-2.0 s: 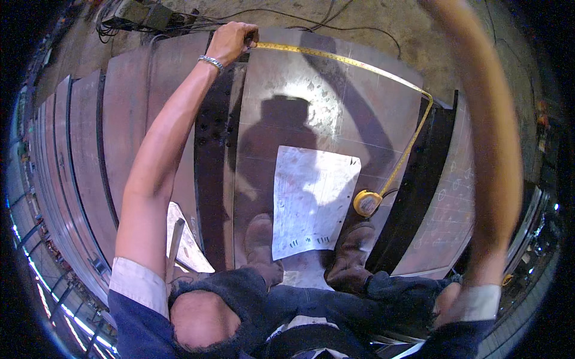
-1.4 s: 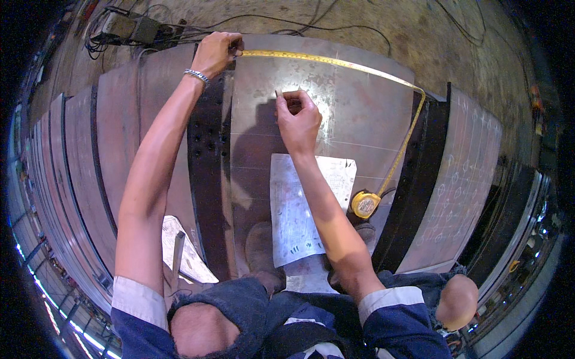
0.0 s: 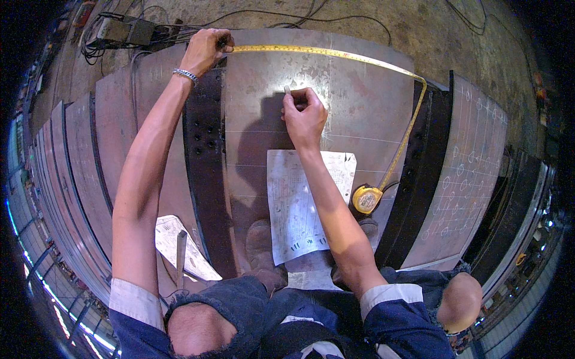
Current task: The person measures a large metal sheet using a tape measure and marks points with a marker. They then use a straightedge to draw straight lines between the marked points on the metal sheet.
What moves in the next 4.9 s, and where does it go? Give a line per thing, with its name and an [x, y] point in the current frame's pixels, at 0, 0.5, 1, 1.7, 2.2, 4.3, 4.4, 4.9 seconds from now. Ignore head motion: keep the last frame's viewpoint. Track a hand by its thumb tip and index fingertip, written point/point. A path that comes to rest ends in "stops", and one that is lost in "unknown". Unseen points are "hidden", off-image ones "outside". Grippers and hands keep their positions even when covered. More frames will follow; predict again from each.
white chalk marker: [287, 90] [288, 90] [287, 91] [299, 60] [304, 58] [358, 57] stops
left hand: [226, 49]/[227, 40] [226, 48]/[228, 40] [226, 51]/[228, 35] [225, 50]/[228, 40] [225, 48]/[229, 38] [240, 50]/[239, 39] stops
right hand: [287, 97]/[291, 98] [287, 97]/[291, 98] [286, 97]/[291, 99] [296, 61]/[303, 64] [302, 59]/[307, 61] [346, 56]/[349, 50] stops

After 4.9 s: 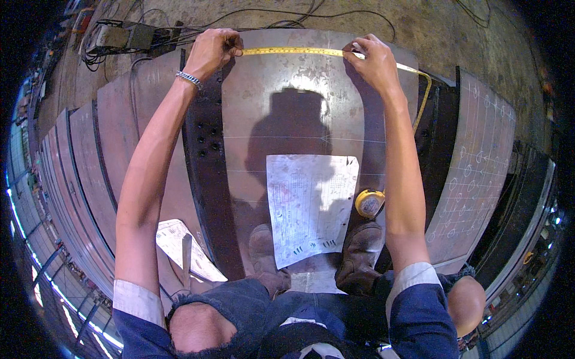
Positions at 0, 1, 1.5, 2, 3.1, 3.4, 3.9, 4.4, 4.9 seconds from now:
yellow tape measure: [328, 52] [334, 52] [334, 52] [337, 51] [340, 52] [324, 51] [335, 53] stops
white chalk marker: [358, 55] [302, 57] [300, 56] [305, 56] [304, 55] [362, 56] [371, 67] [363, 63] [369, 79]
right hand: [348, 52]/[350, 48] [300, 58]/[306, 60] [297, 56]/[303, 56] [305, 57]/[310, 60] [302, 58]/[307, 59] [348, 57]/[359, 59] [372, 73]/[377, 75] [363, 66]/[368, 64] [374, 80]/[378, 81]

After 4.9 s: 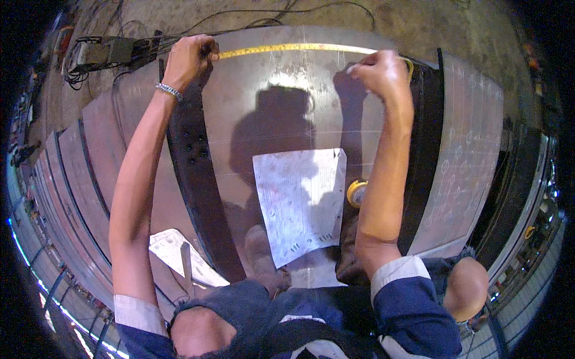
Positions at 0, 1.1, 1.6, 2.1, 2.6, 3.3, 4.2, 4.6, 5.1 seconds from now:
yellow tape measure: [310, 46] [312, 46] [317, 43] [313, 43] [312, 41] [390, 154] [385, 152] stops
white chalk marker: [350, 69] [350, 64] [376, 77] [354, 62] [357, 62] hidden hidden hidden hidden
left hand: [210, 57]/[210, 47] [212, 55]/[212, 47] [215, 50]/[214, 42] [216, 52]/[213, 37] [220, 49]/[216, 41] [222, 48]/[219, 43] [216, 51]/[213, 45] stops
right hand: [356, 70]/[360, 70] [353, 64]/[360, 61] [371, 76]/[383, 77] [350, 65]/[354, 51] [353, 70]/[354, 52] [354, 65]/[357, 66] [353, 65]/[354, 54] stops

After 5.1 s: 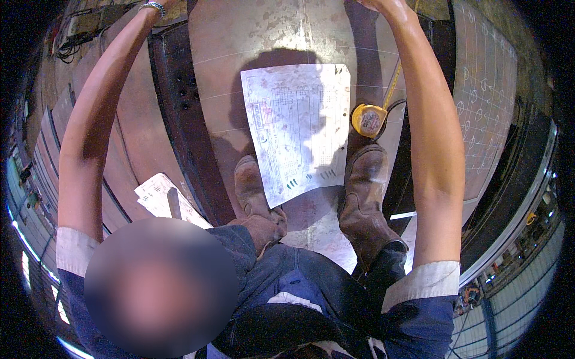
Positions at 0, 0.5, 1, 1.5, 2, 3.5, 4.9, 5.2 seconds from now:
yellow tape measure: [394, 79] outside outside outside outside outside stops

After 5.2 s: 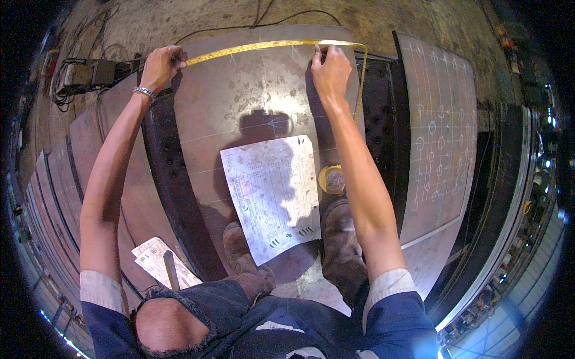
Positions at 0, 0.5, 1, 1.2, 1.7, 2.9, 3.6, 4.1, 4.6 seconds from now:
white chalk marker: [317, 48] [323, 47] [325, 48] [326, 47] [325, 49] [327, 50] [292, 50] [235, 57] [233, 58]
right hand: [318, 52]/[324, 53] [321, 50]/[329, 52] [324, 50]/[331, 47] [325, 51]/[331, 46] [324, 54]/[331, 50] [328, 51]/[331, 47] [295, 55]/[300, 53] [236, 61]/[243, 58] [233, 64]/[240, 60]

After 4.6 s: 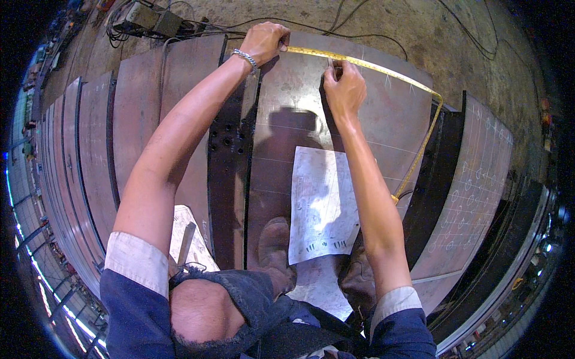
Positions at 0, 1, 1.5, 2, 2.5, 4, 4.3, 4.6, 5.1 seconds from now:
right hand: [329, 68]/[336, 67] [330, 67]/[336, 67] [332, 67]/[337, 65] [332, 68]/[337, 65] [331, 66]/[337, 65] [327, 66]/[332, 64] [324, 66]/[330, 63] stops

